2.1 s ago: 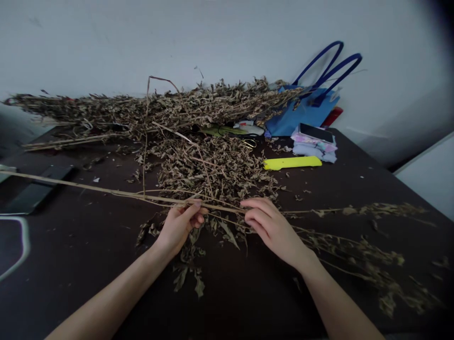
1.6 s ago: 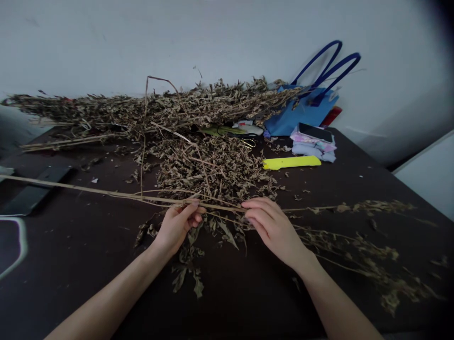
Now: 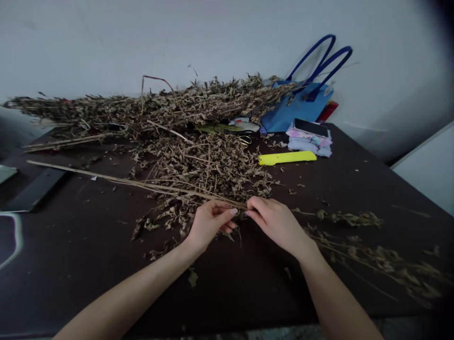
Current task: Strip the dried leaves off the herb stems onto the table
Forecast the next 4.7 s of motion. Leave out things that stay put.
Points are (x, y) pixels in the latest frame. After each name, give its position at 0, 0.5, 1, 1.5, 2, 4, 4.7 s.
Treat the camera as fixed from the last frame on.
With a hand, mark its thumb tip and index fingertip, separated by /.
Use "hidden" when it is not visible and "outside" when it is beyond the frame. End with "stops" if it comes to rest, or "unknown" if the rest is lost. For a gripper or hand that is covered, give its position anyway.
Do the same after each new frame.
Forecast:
long branched dried herb stem: (234, 203) (233, 203) (232, 200) (237, 196) (232, 199) (211, 183) (211, 181)
left hand: (238, 211)/(231, 209) (233, 206)/(229, 212) (237, 220)/(239, 218) (197, 200)/(198, 201) (172, 193)/(176, 181) unknown
right hand: (250, 211)/(252, 214) (250, 210)/(252, 213) (254, 209)/(253, 210) (263, 205)/(263, 206) (264, 210)/(260, 208) (260, 192)/(250, 191) (255, 191)/(253, 194)

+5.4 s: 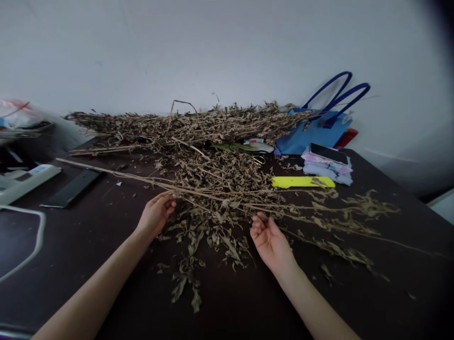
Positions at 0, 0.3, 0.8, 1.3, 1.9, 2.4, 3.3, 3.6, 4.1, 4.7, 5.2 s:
long branched dried herb stem: (231, 197) (230, 197) (230, 195) (232, 194) (231, 195) (236, 197) (233, 206) stops
right hand: (267, 215)/(263, 215) (268, 215)/(265, 215) (271, 214)/(269, 213) (272, 216)/(269, 211) (273, 214)/(270, 211) (281, 209)/(274, 208) (270, 213)/(271, 219) (270, 214)/(270, 221) stops

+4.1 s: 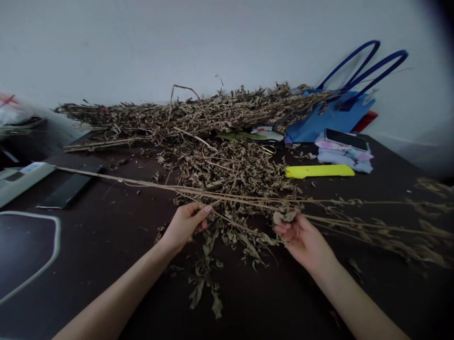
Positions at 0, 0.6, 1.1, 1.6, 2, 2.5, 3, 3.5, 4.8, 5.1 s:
left hand: (213, 208)/(211, 215) (207, 213)/(203, 219) (204, 206)/(209, 201) (208, 209)/(211, 212) (202, 206)/(204, 211) (208, 213)/(213, 209) (216, 220)/(219, 218) (216, 222)/(218, 221) (205, 216)/(214, 214) (210, 216)/(212, 215)
right hand: (291, 207)/(293, 215) (288, 209)/(291, 216) (289, 208)/(292, 216) (285, 210)/(290, 217) (284, 212)/(290, 217) (285, 211)/(290, 217) (285, 213)/(290, 216) (285, 212)/(288, 218) (281, 216)/(271, 210) (281, 217)/(272, 215)

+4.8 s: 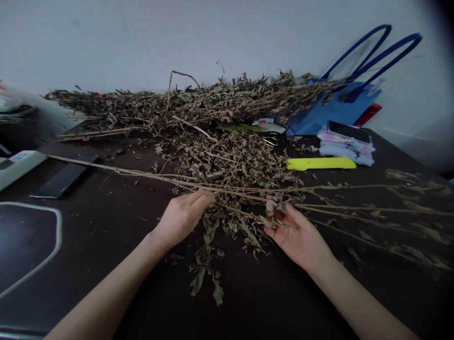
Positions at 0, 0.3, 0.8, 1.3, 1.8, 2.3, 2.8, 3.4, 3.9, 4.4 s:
left hand: (206, 205)/(215, 202) (211, 205)/(213, 204) (209, 205)/(213, 203) (210, 206)/(209, 210) (217, 213)/(219, 211) (213, 198)/(209, 202) (223, 208)/(223, 203) (231, 211)/(231, 216) (231, 212)/(225, 223) (228, 216)/(226, 225)
right hand: (284, 205)/(273, 199) (283, 206)/(275, 204) (284, 206)/(277, 206) (284, 206)/(278, 207) (284, 206)/(277, 208) (284, 206)/(279, 209) (283, 205)/(277, 209) (283, 205)/(276, 210) (283, 205)/(276, 213) (283, 206)/(278, 216)

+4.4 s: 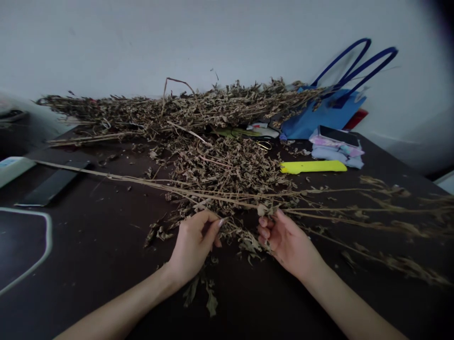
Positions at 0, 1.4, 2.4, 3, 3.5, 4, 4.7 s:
left hand: (221, 222)/(220, 231) (214, 220)/(217, 217) (222, 227)/(233, 215) (226, 230)/(234, 225) (229, 230)/(231, 227) (230, 240)/(238, 232) (237, 250)/(247, 239)
right hand: (276, 210)/(272, 221) (276, 209)/(272, 220) (259, 233)/(252, 228) (256, 236)/(252, 234) (255, 237)/(250, 235) (255, 241)/(250, 235) (252, 246)/(251, 242)

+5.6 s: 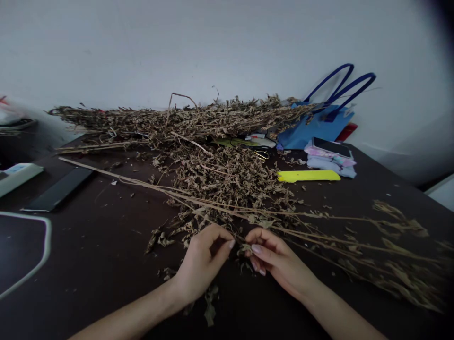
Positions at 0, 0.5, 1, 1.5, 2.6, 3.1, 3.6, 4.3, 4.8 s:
left hand: (232, 243)/(234, 246) (234, 235)/(231, 241) (234, 235)/(235, 232) (234, 235)/(233, 236) (232, 230)/(227, 240) (232, 231)/(227, 240) (233, 232)/(229, 239) (235, 233)/(234, 240) (234, 230)/(235, 240)

